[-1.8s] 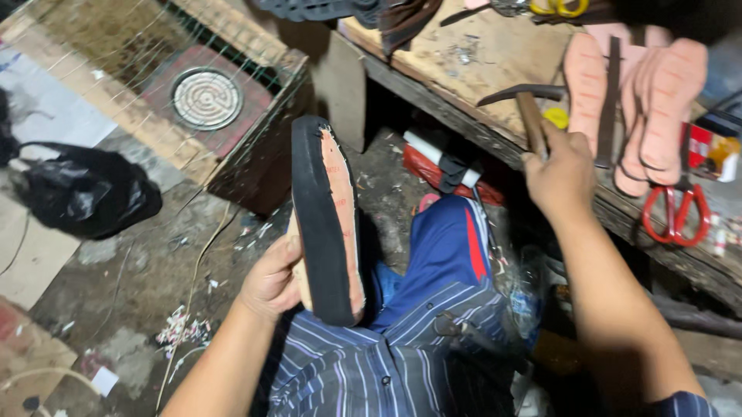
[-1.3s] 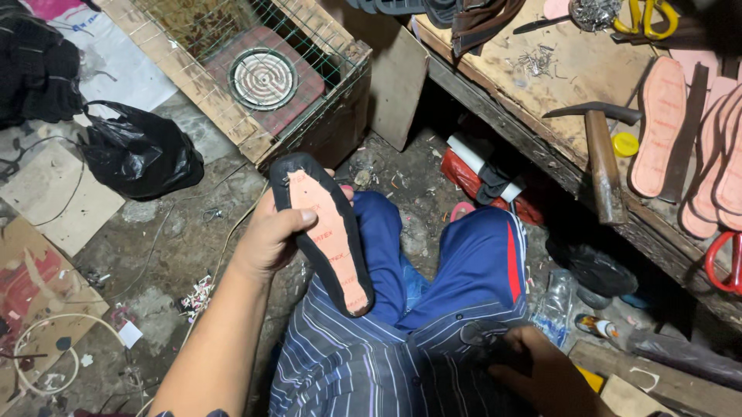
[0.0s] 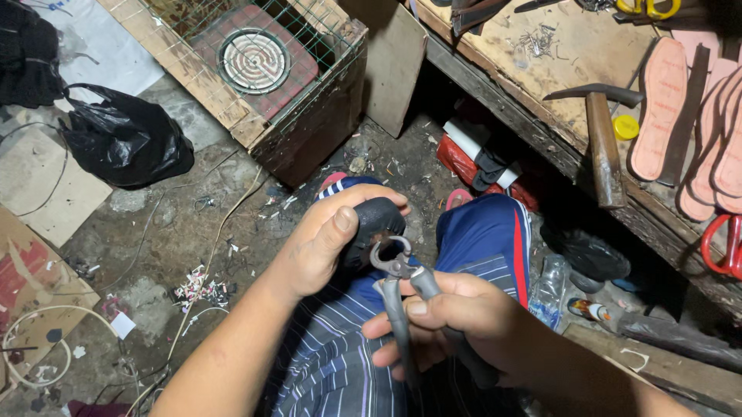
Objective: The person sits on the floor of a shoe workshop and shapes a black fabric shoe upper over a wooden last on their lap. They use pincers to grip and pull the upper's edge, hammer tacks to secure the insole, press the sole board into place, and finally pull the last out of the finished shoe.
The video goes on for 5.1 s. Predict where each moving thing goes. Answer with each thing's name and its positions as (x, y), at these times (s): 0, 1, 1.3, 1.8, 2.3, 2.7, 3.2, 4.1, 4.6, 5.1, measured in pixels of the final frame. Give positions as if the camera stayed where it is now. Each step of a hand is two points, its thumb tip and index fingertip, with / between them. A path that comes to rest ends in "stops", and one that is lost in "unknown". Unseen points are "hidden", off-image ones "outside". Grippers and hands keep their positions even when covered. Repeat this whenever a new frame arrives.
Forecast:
black shoe on wooden last: (369, 232) (379, 232) (376, 233) (398, 236) (419, 254) (390, 253) (409, 223) (384, 234) (324, 228) (314, 242)
grey-handled pincers: (406, 290) (407, 286) (382, 281) (413, 290) (442, 307) (420, 285) (435, 273) (425, 289) (607, 97) (615, 103)
left hand: (347, 211)/(399, 203) (384, 247)/(406, 224) (363, 208)/(400, 212) (382, 212)/(416, 219) (434, 267)/(437, 232) (393, 212)/(424, 241) (401, 206)/(419, 213) (381, 173)/(406, 202) (310, 215)/(319, 193) (282, 203)/(299, 183)
right hand: (416, 306)/(384, 297) (401, 306)/(388, 323) (382, 304)/(370, 307) (423, 313)/(403, 320) (439, 328)/(420, 328) (411, 308)/(404, 306) (430, 301)/(415, 286) (405, 314)/(413, 323) (581, 107)/(618, 101) (480, 184)/(490, 165)

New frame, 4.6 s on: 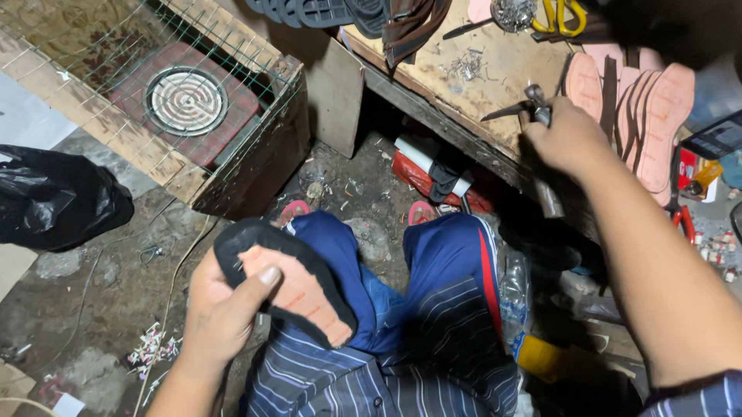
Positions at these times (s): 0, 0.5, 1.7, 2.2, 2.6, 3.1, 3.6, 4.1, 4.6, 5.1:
black shoe on wooden last: (288, 284) (279, 304) (318, 283) (327, 288) (329, 287) (329, 287) (329, 287) (329, 283) (365, 287) (384, 299)
black strap with brown edges: hidden hidden hidden (378, 110) (304, 262) (309, 253) (338, 256) (331, 266) (362, 303) (374, 313)
left hand: (271, 272)/(277, 244) (238, 266)/(254, 238) (309, 220)/(312, 216) (326, 226)/(305, 188) (291, 262)/(296, 233) (308, 260)/(322, 251) (264, 285)/(266, 292) (304, 293)/(309, 297) (316, 306)/(325, 307) (334, 307)/(382, 300)
right hand: (519, 120)/(549, 110) (439, 205)/(445, 185) (411, 21)/(428, 20) (392, 193)/(397, 189) (395, 269)/(400, 259) (379, 295)/(365, 269) (399, 232)/(396, 226) (364, 289)/(359, 302) (403, 301)/(386, 305) (406, 314)/(385, 289)

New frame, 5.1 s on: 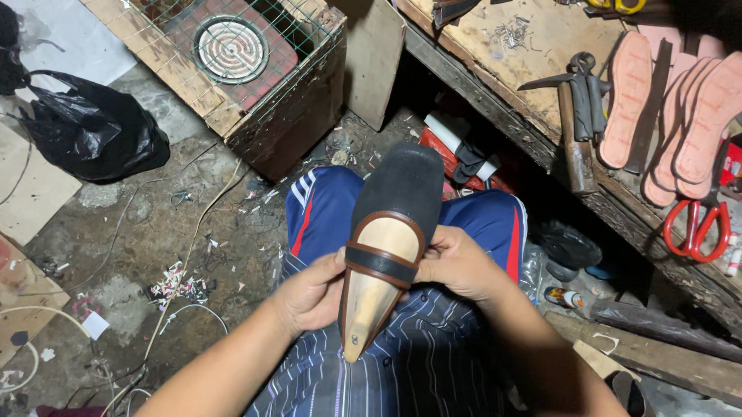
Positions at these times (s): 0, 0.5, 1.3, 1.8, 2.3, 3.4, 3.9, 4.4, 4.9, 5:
black shoe on wooden last: (392, 241) (407, 207) (396, 223) (392, 222) (394, 224) (391, 222) (409, 227) (407, 227) (402, 221) (404, 220)
black strap with brown edges: (380, 264) (379, 231) hidden hidden hidden (400, 214) (397, 222) (395, 225) (387, 220) (387, 219)
left hand: (344, 249)/(390, 254) (361, 229)/(356, 192) (392, 259)/(392, 197) (395, 257)/(389, 188) (396, 257)/(396, 205) (400, 252)/(393, 216) (393, 245)/(383, 229) (390, 243)/(379, 228) (390, 249)/(377, 202) (390, 248)/(377, 203)
right hand: (411, 271)/(395, 245) (412, 262)/(407, 234) (410, 212)/(408, 204) (405, 218)/(401, 203) (415, 219)/(407, 209) (414, 237)/(403, 221) (412, 246)/(404, 220) (406, 246)/(402, 218) (397, 242)/(395, 215) (397, 241)/(394, 214)

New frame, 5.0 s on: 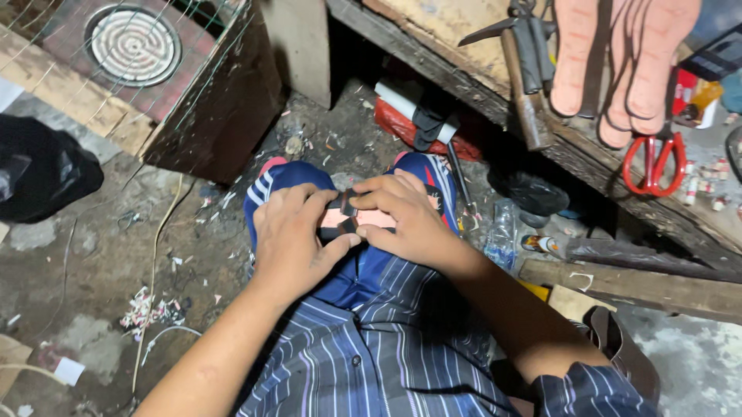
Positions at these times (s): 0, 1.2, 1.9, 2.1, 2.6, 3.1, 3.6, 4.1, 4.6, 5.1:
black shoe on wooden last: (362, 217) (379, 216) (380, 213) (380, 214) (383, 219) (383, 218) (384, 215) stops
wooden-handled hammer: (521, 81) (521, 81) (521, 81) (521, 81) (521, 81) (521, 81) (522, 83) (593, 90) (519, 268) (391, 238)
black strap with brown edges: (349, 212) (352, 209) (354, 207) (354, 208) (355, 212) (356, 210) (357, 207) (357, 207) (358, 209) (360, 198)
red-handled scissors: (656, 153) (463, 245) (407, 243) (413, 243) (575, 190) (678, 129) (668, 144) stops
left hand: (357, 242)/(334, 198) (353, 243)/(335, 197) (357, 245)/(334, 197) (357, 244)/(333, 195) (359, 245)/(336, 210) (349, 230)/(339, 201) (348, 227)/(334, 200) (348, 218)/(331, 189) (343, 206)/(336, 199) (350, 245)/(334, 197)
right hand: (364, 233)/(355, 206) (464, 255)/(471, 233) (420, 276)/(442, 245) (419, 263)/(439, 246) (563, 190)/(593, 189) (648, 148)/(658, 148) (507, 140)/(546, 110) (562, 163)/(540, 145) (436, 286)/(432, 266) (418, 286)/(428, 274)

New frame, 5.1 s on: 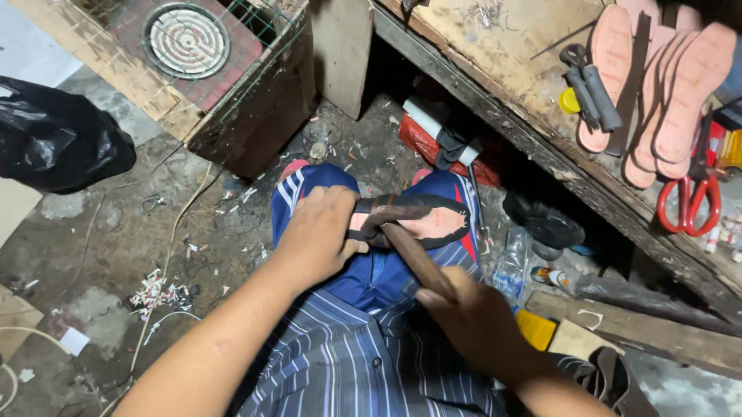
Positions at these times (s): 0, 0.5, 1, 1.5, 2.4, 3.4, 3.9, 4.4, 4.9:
black shoe on wooden last: (403, 221) (399, 218) (405, 225) (369, 218) (354, 158) hidden hidden hidden hidden
wooden-handled hammer: (408, 247) (461, 265) (606, 148) (616, 117) stops
black strap with brown edges: (380, 206) (378, 214) (376, 223) (376, 220) (321, 139) hidden hidden hidden hidden
left hand: (364, 250)/(356, 202) (364, 246)/(354, 203) (364, 245)/(364, 206) (374, 226)/(381, 194) (319, 168)/(353, 154) (360, 208)/(349, 190) (360, 202)/(348, 182) (346, 182)/(350, 158) (357, 230)/(368, 173)
right hand: (427, 298)/(437, 289) (426, 290)/(445, 291) (589, 189)/(622, 169) (581, 148)/(606, 138) (386, 216)/(393, 160) unknown

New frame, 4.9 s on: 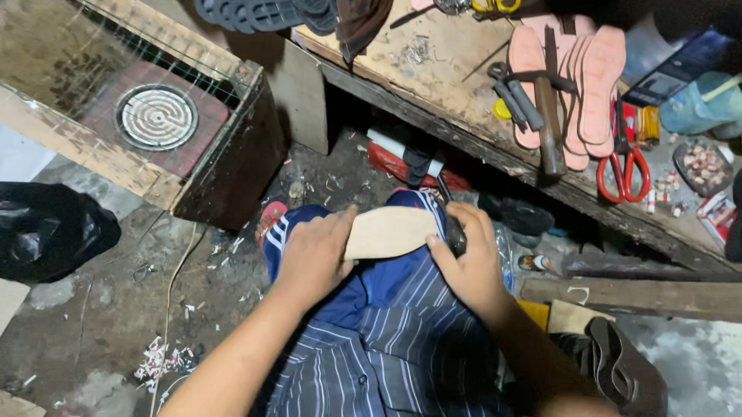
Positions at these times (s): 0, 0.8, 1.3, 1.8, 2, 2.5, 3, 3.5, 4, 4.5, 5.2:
bare wooden last: (383, 233) (376, 231) (367, 237) (323, 245) (323, 246) (340, 254) (346, 255) (350, 221) (346, 226) (357, 257) (345, 252)
pink insole board: (599, 86) (591, 87) (502, 176) (396, 227) (391, 225) (372, 229) (376, 232) (352, 239) (350, 241) (361, 235) (368, 225)
left hand: (348, 256)/(347, 202) (346, 264)/(342, 207) (330, 267)/(320, 226) (342, 267)/(327, 223) (344, 267)/(329, 221) (343, 269)/(327, 222) (325, 246)/(326, 227) (280, 268)/(287, 243) (273, 275)/(278, 248) (303, 253)/(301, 237) (334, 257)/(322, 220)
right hand: (432, 241)/(448, 212) (569, 134)/(604, 134) (561, 158)/(566, 155) (353, 248)/(340, 224) (369, 253)/(346, 226) (357, 261)/(336, 230) (353, 265)/(333, 233) (431, 236)/(430, 213) (420, 237)/(419, 225) (432, 226)/(431, 215) (365, 251)/(353, 214)

